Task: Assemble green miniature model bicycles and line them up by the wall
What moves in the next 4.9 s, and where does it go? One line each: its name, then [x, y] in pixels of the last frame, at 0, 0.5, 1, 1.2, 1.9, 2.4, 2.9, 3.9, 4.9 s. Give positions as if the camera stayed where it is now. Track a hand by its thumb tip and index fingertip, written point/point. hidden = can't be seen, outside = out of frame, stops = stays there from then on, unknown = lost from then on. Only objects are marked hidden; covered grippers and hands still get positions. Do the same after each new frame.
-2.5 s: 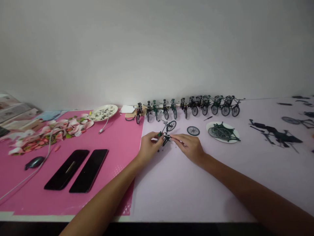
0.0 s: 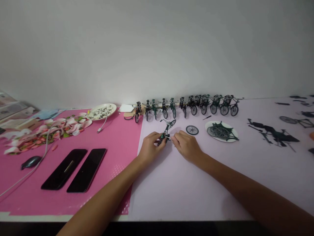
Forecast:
partly assembled green miniature bicycle: [165, 132] [164, 132] [164, 131] [164, 132] [163, 131] [158, 124] [157, 124] [160, 124] [163, 126]
small black screwdriver: [170, 138] [169, 138] [169, 138] [168, 138] [171, 136] [184, 132] [183, 134] hidden [188, 135]
left hand: [165, 140]/[168, 138] [164, 139]/[166, 138] [163, 138]/[166, 137] [164, 139]/[167, 141] [163, 135]/[165, 132] [156, 129]/[155, 127] [156, 129]/[152, 129] [158, 130]/[154, 129] [164, 133]/[158, 132]
right hand: [172, 138]/[175, 143] [171, 138]/[173, 142] [167, 141]/[169, 143] [169, 140]/[172, 146] [171, 137]/[173, 145] [181, 133]/[180, 134] [180, 134]/[179, 134] [172, 145]/[174, 140] [169, 143]/[165, 144]

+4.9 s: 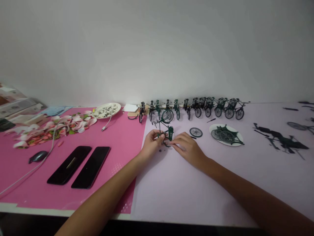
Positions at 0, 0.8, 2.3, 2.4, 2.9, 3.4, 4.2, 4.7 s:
partly assembled green miniature bicycle: [166, 127] [170, 129] [169, 128] [169, 128] [168, 127] [166, 128] [166, 128] [160, 125]
left hand: [168, 134]/[161, 133] [172, 138]/[165, 136] [170, 136]/[165, 134] [170, 137]/[165, 134] [173, 141]/[166, 133] [172, 141]/[165, 132] [171, 142]/[166, 133] [167, 137]/[161, 129]
right hand: [172, 144]/[168, 145] [171, 147]/[167, 148] [176, 140]/[176, 141] [175, 139]/[178, 139] [174, 140]/[177, 135] [174, 139]/[177, 136] [173, 141]/[175, 138] [185, 131]/[183, 135]

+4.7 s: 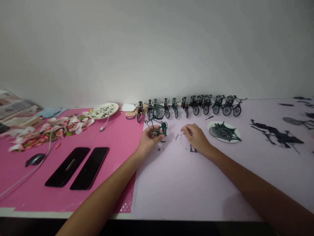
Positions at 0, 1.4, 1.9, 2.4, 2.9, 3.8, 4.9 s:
partly assembled green miniature bicycle: [158, 124] [157, 126] [161, 127] [162, 127] stops
left hand: [165, 136]/[159, 128] [164, 136]/[158, 129] [167, 140]/[161, 131] [169, 141]/[163, 132] [169, 140]/[164, 133] stops
right hand: [183, 129]/[181, 133] [178, 135]/[176, 136] [174, 139]/[172, 140] [174, 139]/[172, 142] [174, 140]/[171, 144] [174, 139]/[172, 143] [173, 138]/[178, 145]

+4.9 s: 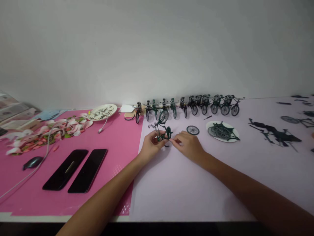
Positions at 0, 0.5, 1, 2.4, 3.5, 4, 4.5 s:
right hand: [172, 139]/[177, 146] [174, 141]/[176, 144] [174, 142]/[175, 144] [173, 140]/[180, 147] [174, 139]/[178, 145] [172, 137]/[173, 139] [172, 136]/[176, 139]

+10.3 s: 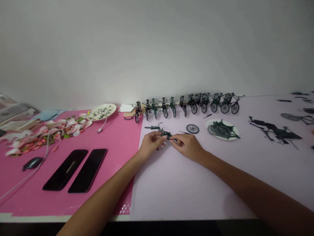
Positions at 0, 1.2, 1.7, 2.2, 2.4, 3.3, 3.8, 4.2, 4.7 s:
partly assembled green miniature bicycle: [161, 132] [160, 131] [159, 128] [158, 128] [158, 128] [158, 128] [156, 126] [156, 127] [157, 129]
miniature spoked bicycle wheel: [193, 128] [193, 128] [193, 128] [193, 128] [193, 128] [193, 128] [192, 129] [192, 128] [192, 122]
left hand: [169, 136]/[163, 135] [168, 135]/[162, 134] [166, 132]/[161, 132] [164, 130]/[161, 131] [164, 131]/[161, 132] [163, 130]/[158, 130] [161, 129]/[155, 128] [163, 133]/[159, 133] [163, 135]/[160, 136]
right hand: [172, 141]/[170, 141] [175, 137]/[173, 139] [176, 134]/[175, 138] [176, 133]/[175, 138] [176, 135]/[174, 139] [180, 132]/[176, 131] [193, 128]/[192, 129] [193, 129]/[194, 132] [197, 127]/[193, 122]

